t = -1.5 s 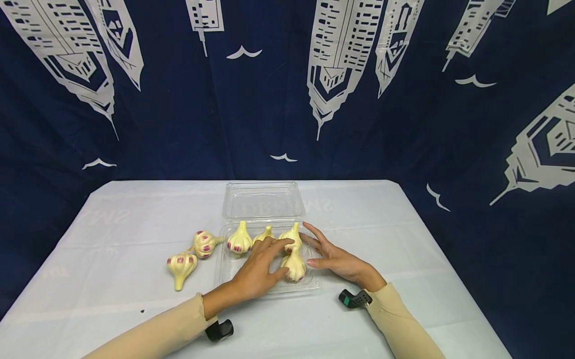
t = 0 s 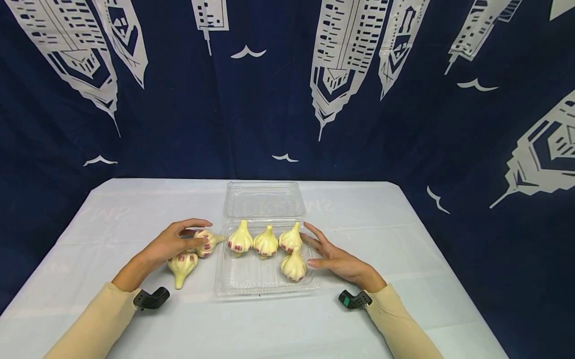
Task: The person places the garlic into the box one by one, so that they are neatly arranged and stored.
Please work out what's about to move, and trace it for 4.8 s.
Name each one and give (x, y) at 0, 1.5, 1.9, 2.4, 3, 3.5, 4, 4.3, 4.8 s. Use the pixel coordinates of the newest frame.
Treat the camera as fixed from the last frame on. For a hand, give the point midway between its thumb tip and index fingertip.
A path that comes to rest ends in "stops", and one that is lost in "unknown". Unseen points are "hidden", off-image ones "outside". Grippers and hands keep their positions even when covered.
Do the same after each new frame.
garlic bulb: (205, 242) (198, 231) (197, 228) (203, 224) (220, 236) (236, 254) (253, 261) (268, 262) (269, 266)
left hand: (216, 233) (207, 227) (209, 224) (217, 221) (234, 235) (253, 254) (271, 262) (275, 262) (278, 261)

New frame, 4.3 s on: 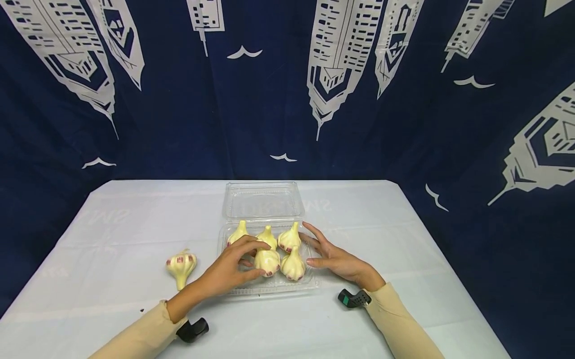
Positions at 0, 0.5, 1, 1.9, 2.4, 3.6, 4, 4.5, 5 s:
garlic bulb: (267, 261) (267, 265) (269, 265) (262, 272) stops
garlic bulb: (181, 266) (181, 266) (181, 266) (181, 266) (181, 266) (179, 265) (179, 261) (186, 259) (199, 253)
left hand: (274, 262) (277, 260) (277, 259) (262, 255) (220, 250) (191, 267) (192, 260) (199, 255) (212, 255)

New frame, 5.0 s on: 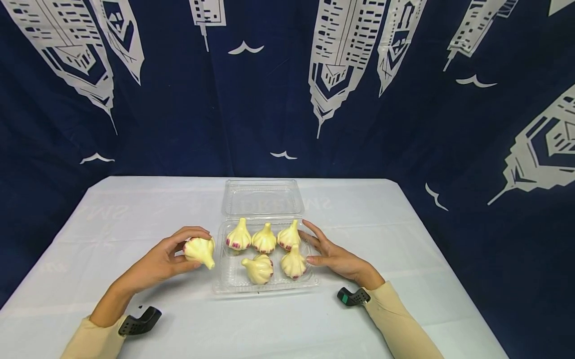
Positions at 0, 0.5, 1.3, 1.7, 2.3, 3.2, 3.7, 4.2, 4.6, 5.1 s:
garlic bulb: (199, 250) (210, 249) (231, 260) (236, 264) (237, 268) (240, 269) (240, 267) (238, 274) stops
left hand: (211, 252) (222, 251) (243, 260) (249, 263) (250, 265) (240, 272) (241, 262) (227, 233) (223, 207) (230, 202)

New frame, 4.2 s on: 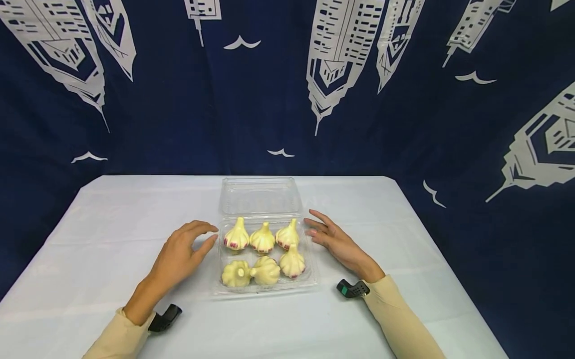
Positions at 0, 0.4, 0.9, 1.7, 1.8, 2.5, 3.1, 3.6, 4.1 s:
clear plastic box's hinged lid: (260, 196) (260, 196) (258, 196) (259, 190) (259, 188) (262, 185) (263, 213) (264, 239) (264, 250)
left hand: (225, 233) (220, 206) (227, 201) (226, 194) (223, 191) (220, 198) (212, 223) (218, 265) (221, 281)
right hand: (318, 222) (314, 204) (308, 195) (308, 194) (309, 191) (319, 193) (330, 212) (331, 250) (323, 268)

